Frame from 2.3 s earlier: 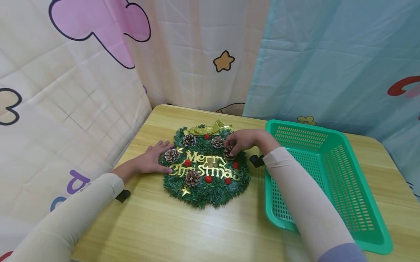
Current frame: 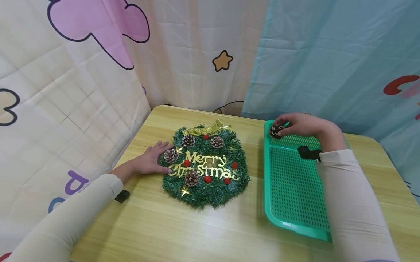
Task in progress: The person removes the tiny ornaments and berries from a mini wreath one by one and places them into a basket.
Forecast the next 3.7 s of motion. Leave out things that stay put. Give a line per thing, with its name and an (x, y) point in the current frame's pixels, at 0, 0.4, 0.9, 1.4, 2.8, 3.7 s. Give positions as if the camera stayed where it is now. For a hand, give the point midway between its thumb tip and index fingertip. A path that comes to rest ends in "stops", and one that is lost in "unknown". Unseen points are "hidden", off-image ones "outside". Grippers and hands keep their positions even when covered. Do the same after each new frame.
white-tipped pine cone: (277, 131) (280, 137) (280, 144) (280, 147) (278, 150) (278, 150)
right hand: (275, 130) (279, 136) (279, 142) (278, 145) (278, 137) (254, 123)

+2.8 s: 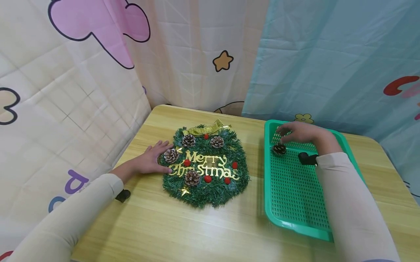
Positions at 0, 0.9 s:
right hand: (278, 136) (254, 123)

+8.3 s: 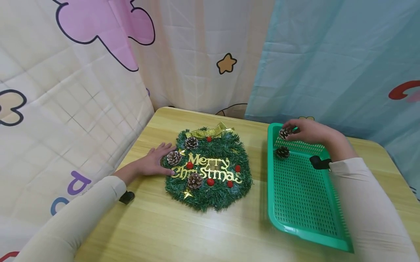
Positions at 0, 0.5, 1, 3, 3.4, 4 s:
white-tipped pine cone: (285, 133) (293, 139) (298, 146) (298, 157) stops
right hand: (282, 135) (290, 141) (294, 148) (295, 150) (290, 145) (278, 143)

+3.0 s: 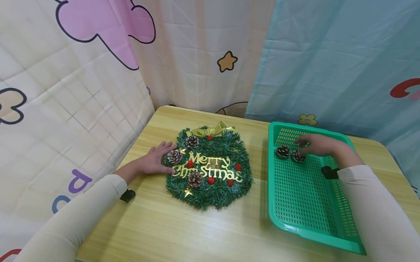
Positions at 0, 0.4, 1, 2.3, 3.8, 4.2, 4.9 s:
right hand: (296, 149) (291, 144) (279, 142) (239, 157) (200, 167) (193, 172) (189, 178)

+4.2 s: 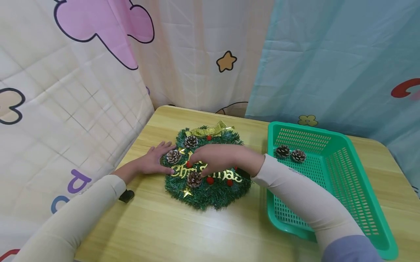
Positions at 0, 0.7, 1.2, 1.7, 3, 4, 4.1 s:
white-tipped pine cone: (194, 179) (194, 178) (194, 178) (195, 178) (197, 165) (213, 156) (215, 155)
right hand: (193, 172) (189, 178) (190, 180) (190, 181) (193, 168) (208, 157) (211, 155)

